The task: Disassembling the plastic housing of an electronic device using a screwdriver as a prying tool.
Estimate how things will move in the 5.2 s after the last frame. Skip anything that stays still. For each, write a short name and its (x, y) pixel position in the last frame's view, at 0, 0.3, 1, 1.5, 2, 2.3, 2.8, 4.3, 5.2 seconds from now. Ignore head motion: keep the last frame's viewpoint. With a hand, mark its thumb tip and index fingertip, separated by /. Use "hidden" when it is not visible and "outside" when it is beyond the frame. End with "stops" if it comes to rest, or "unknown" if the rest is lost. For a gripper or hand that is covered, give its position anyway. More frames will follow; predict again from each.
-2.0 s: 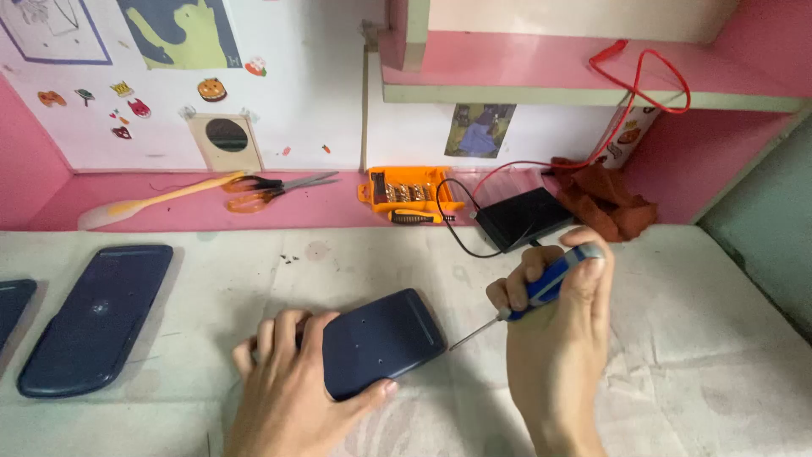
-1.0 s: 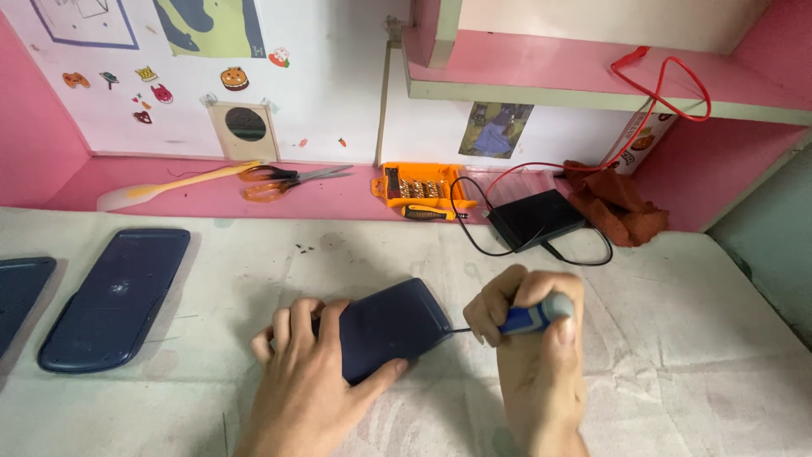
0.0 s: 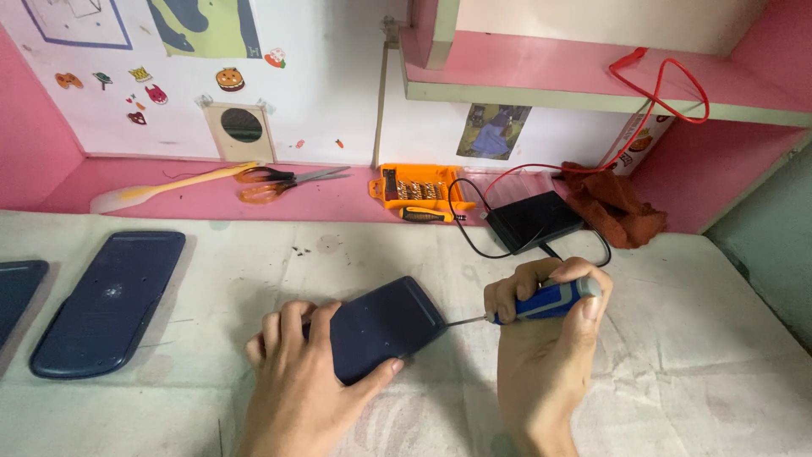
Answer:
dark blue calculator body: (362, 335) (363, 335) (365, 331) (361, 329) (356, 329) (354, 327) (343, 322) stops
blue and grey screwdriver: (535, 305) (532, 305) (519, 309) (461, 269) (466, 270) (462, 278) (482, 313) (449, 253) (440, 246)
left hand: (394, 369)/(338, 308) (393, 365)/(338, 308) (394, 364)/(336, 309) (395, 365)/(334, 305) (391, 369)/(332, 304) (382, 368)/(330, 297) (372, 366)/(316, 295) (371, 357)/(310, 299) (369, 357)/(309, 299)
right hand: (588, 303)/(558, 285) (581, 301)/(548, 288) (564, 292)/(526, 298) (467, 227)/(457, 201) (487, 204)/(456, 236) (489, 234)/(462, 212) (504, 290)/(496, 257) (476, 198)/(451, 200) (474, 188)/(437, 212)

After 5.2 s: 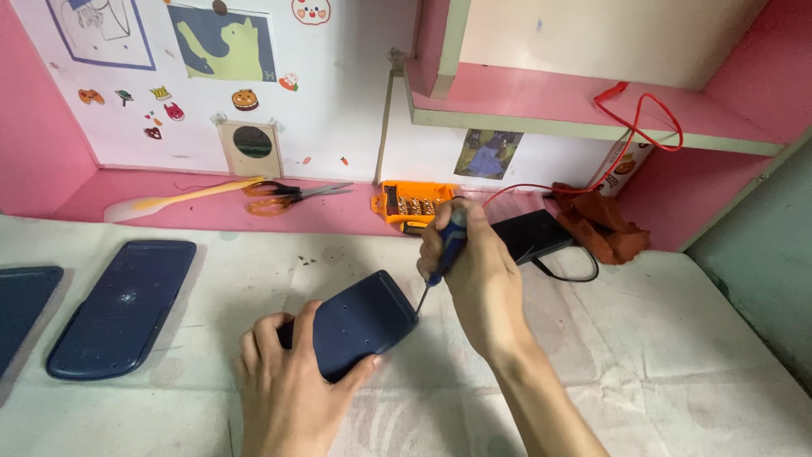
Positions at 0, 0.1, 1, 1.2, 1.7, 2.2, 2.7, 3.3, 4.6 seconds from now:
blue and grey screwdriver: (444, 256) (439, 255) (471, 248) (472, 250) (468, 245) (449, 259) (455, 247) (468, 255) (464, 257)
right hand: (476, 205)/(441, 226) (455, 202)/(434, 225) (514, 199)/(483, 214) (526, 196)/(478, 213) (510, 206)/(474, 201) (471, 239)/(443, 207) (490, 202)/(457, 246) (492, 208)/(481, 252) (494, 220)/(461, 224)

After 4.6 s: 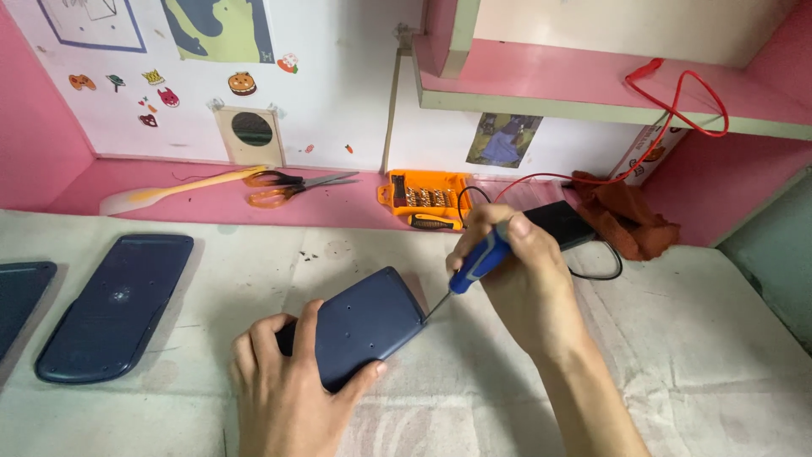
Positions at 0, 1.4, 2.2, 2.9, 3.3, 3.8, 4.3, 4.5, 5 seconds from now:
dark blue calculator body: (348, 331) (348, 333) (352, 335) (351, 337) (350, 337) (325, 352) stops
blue and grey screwdriver: (477, 264) (492, 266) (468, 261) (478, 263) (482, 268) (448, 279) (432, 274) (438, 266) (437, 282)
left hand: (377, 365)/(316, 304) (378, 366)/(316, 305) (379, 371)/(318, 306) (383, 370)/(316, 309) (384, 371)/(315, 313) (407, 350)/(392, 305) stops
right hand: (513, 223)/(475, 225) (535, 221)/(520, 259) (508, 209)/(470, 233) (518, 211)/(483, 220) (518, 211)/(492, 243) (487, 249)/(428, 232) (452, 240)/(415, 204) (473, 218)/(433, 222) (467, 244)/(418, 208)

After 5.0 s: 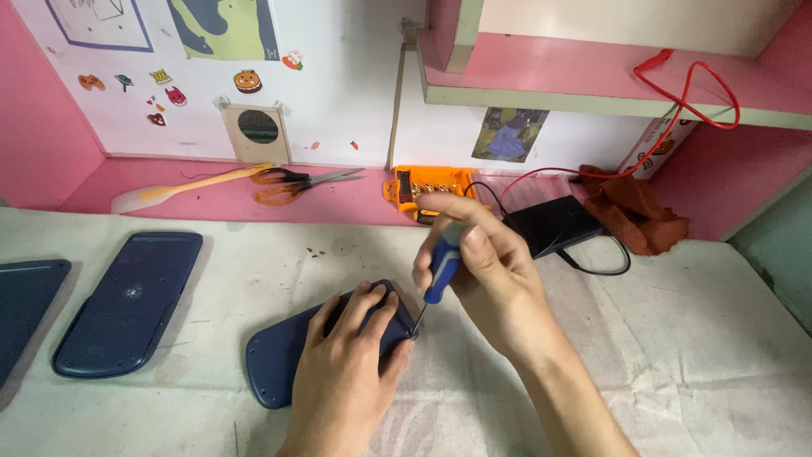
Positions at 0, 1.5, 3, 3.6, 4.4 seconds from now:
blue and grey screwdriver: (441, 273) (452, 273) (459, 251) (452, 258) (461, 262)
right hand: (471, 236)/(422, 200) (482, 227)/(468, 262) (500, 211)/(459, 194) (489, 216)/(455, 214) (503, 223)/(477, 183)

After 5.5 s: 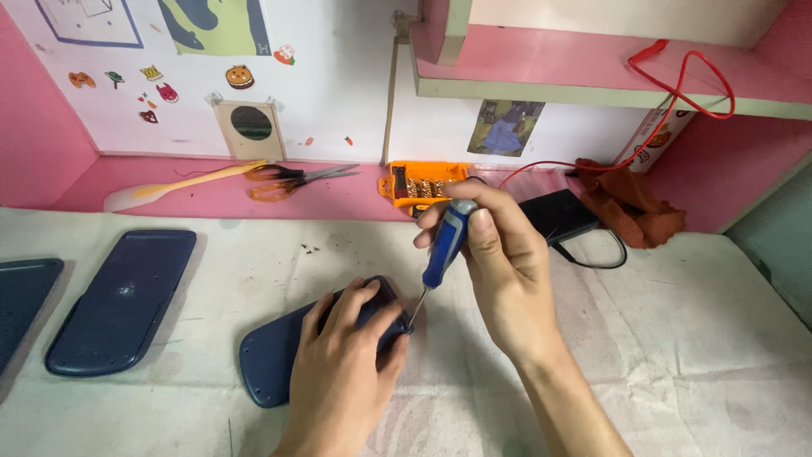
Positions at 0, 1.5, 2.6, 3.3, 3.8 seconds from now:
dark blue calculator body: (324, 340) (328, 341) (345, 323) (353, 329) (354, 329)
blue and grey screwdriver: (443, 253) (516, 258) (524, 246) (512, 260) (510, 262)
left hand: (403, 335)/(402, 305) (374, 356)/(405, 336) (413, 349)/(363, 275) (420, 348)/(373, 289) (421, 342)/(373, 289)
right hand: (478, 217)/(451, 194) (547, 194)/(513, 191) (551, 202)/(533, 189) (545, 205)/(520, 245) (544, 209)/(516, 250)

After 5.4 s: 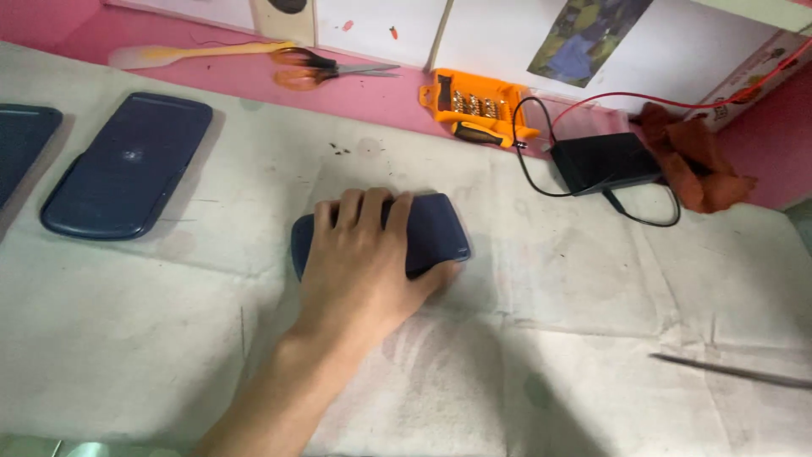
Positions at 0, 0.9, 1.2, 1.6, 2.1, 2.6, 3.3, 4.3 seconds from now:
blue and grey screwdriver: hidden hidden (782, 308) (575, 195) (563, 196) (590, 224) (596, 223) (602, 224)
left hand: (450, 268)/(400, 205) (447, 266)/(402, 198) (451, 270)/(406, 197) (444, 267)/(434, 224) (445, 261)/(445, 230) stops

